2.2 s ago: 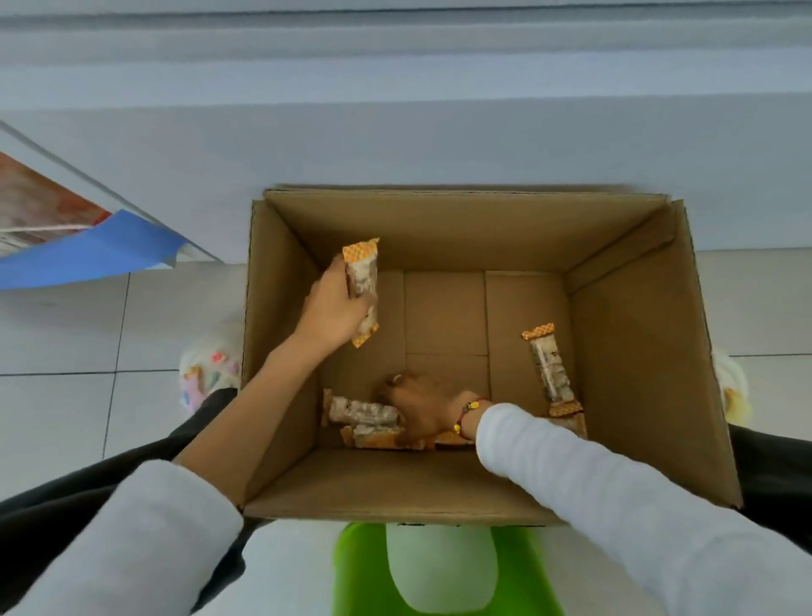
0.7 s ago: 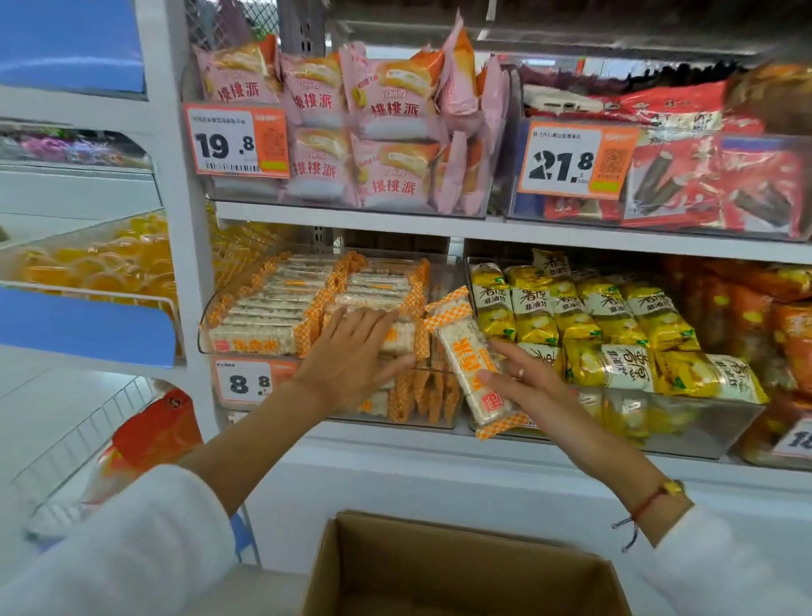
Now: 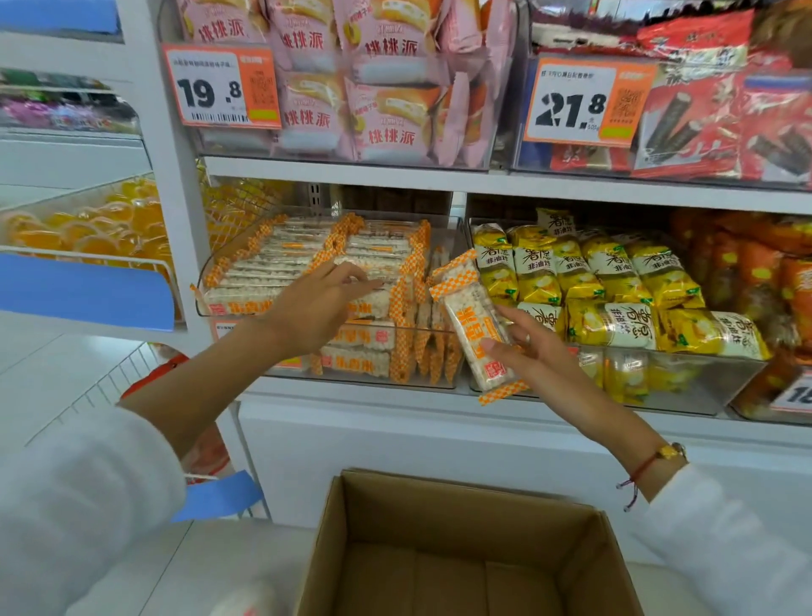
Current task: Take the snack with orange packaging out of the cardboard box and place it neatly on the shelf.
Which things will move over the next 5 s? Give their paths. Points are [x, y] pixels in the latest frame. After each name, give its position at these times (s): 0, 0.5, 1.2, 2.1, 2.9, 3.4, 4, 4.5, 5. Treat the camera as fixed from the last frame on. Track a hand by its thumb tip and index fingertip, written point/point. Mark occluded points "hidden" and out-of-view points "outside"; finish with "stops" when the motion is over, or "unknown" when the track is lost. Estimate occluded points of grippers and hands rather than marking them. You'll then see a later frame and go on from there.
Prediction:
pair of orange-edged snack bars: [476, 329] [480, 318] [500, 313] [489, 321] [425, 276] [427, 278] [437, 288] [438, 293] hidden
left hand: [351, 306]/[382, 273] [427, 280]/[381, 262] [433, 270]/[416, 241] [374, 295]/[381, 266] [357, 309]/[384, 278] [399, 309]/[409, 267] [415, 307]/[428, 274] [419, 463]/[434, 454] outside
right hand: [481, 339]/[484, 301] [483, 324]/[493, 287] [503, 311]/[517, 278] [490, 321]/[503, 290] [418, 269]/[440, 256] [418, 303]/[430, 266] [438, 318]/[438, 282] [541, 525]/[527, 508] outside

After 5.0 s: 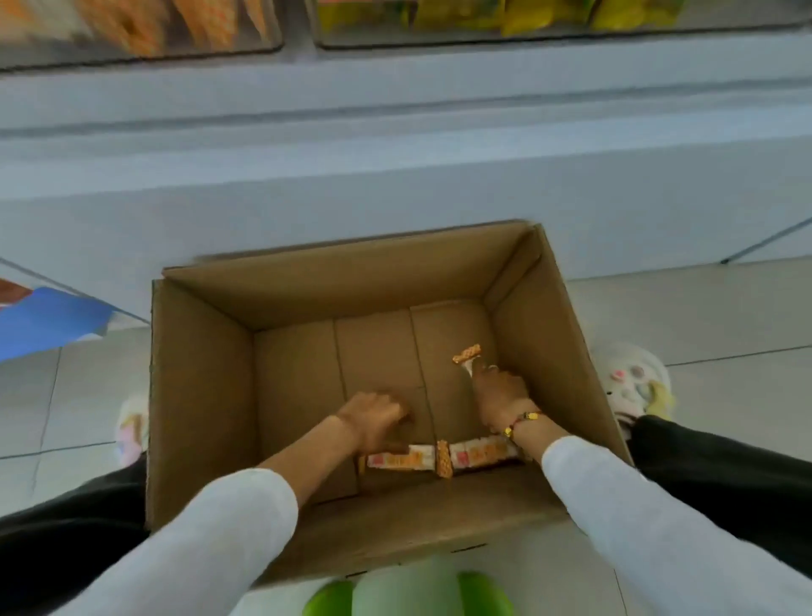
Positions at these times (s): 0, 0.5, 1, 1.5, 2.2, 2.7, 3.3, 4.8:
orange-edged snack bar: [400, 458] [382, 359] outside hidden outside outside hidden hidden
orange-edged snack bar: [480, 377] [431, 344] hidden hidden hidden outside hidden hidden
orange-edged snack bar: [482, 452] [482, 452] [482, 452] [482, 452] [482, 452] [482, 452] [482, 452] [278, 158]
left hand: [408, 442]/[403, 413] [387, 372]/[372, 341] outside unknown
right hand: [485, 390]/[476, 360] [419, 365]/[434, 320] outside unknown

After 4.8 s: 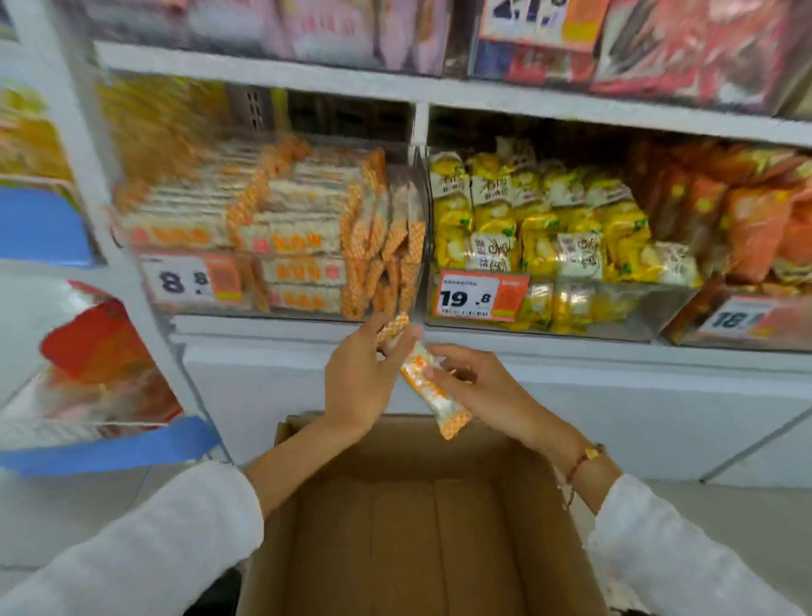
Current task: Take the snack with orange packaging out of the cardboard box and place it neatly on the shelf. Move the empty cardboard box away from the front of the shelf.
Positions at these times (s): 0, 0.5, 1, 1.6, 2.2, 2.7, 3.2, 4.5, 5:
orange-edged snack bar: [425, 378] [387, 242] [278, 227] [302, 238] [298, 246] [308, 232] stops
left hand: [417, 325]/[400, 322] [258, 251]/[283, 214] [208, 215]/[235, 195] [256, 247]/[281, 214] [253, 235]/[281, 209] [249, 208]/[256, 183] [228, 176]/[234, 160] [317, 204]/[323, 186] [307, 347]/[318, 343]
right hand: [424, 368]/[414, 347] [409, 280]/[416, 239] [322, 218]/[294, 199] [342, 257]/[315, 223] [319, 257]/[307, 227] [281, 214]/[291, 190] [276, 207]/[291, 191] [361, 193]/[354, 157] [526, 462]/[514, 456]

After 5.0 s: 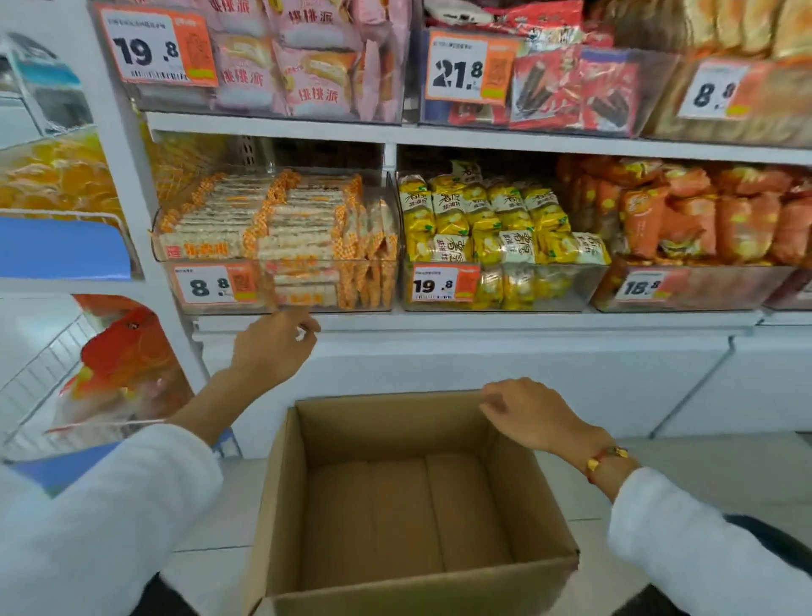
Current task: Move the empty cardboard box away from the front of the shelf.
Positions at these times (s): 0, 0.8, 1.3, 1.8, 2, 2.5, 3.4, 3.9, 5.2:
open cardboard box: [409, 508] [427, 504] [556, 559] [627, 615] [642, 605] [634, 615] [807, 502] outside outside
left hand: [311, 328]/[319, 326] [304, 440]/[310, 412] [439, 481]/[421, 453] [512, 505]/[500, 497] [521, 524]/[506, 530] [551, 520]/[533, 490] [642, 412]/[623, 379] outside outside
right hand: [486, 401]/[478, 401] [553, 480]/[558, 466] [647, 607]/[731, 597] outside outside outside outside unknown

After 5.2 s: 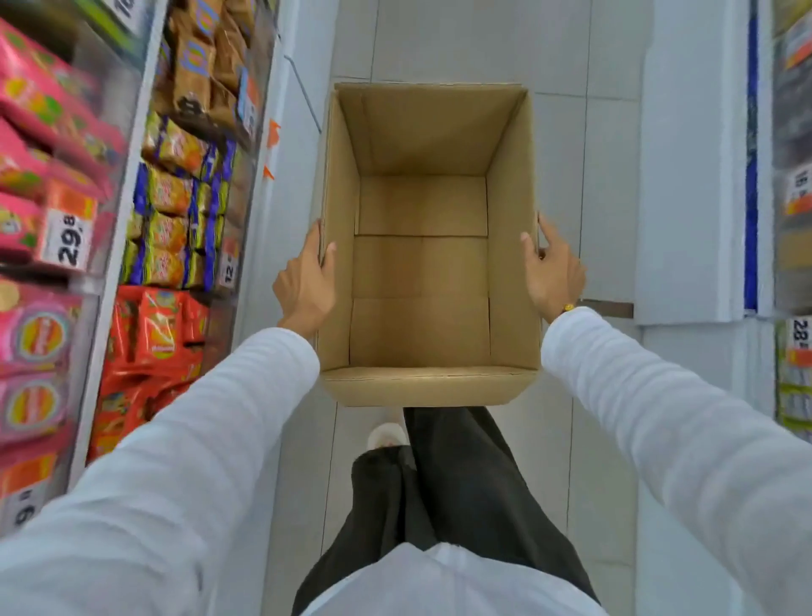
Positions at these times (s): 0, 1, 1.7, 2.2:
open cardboard box: [426, 244] outside outside outside
left hand: [327, 242]/[309, 218] outside outside outside
right hand: [527, 233]/[541, 211] outside outside outside

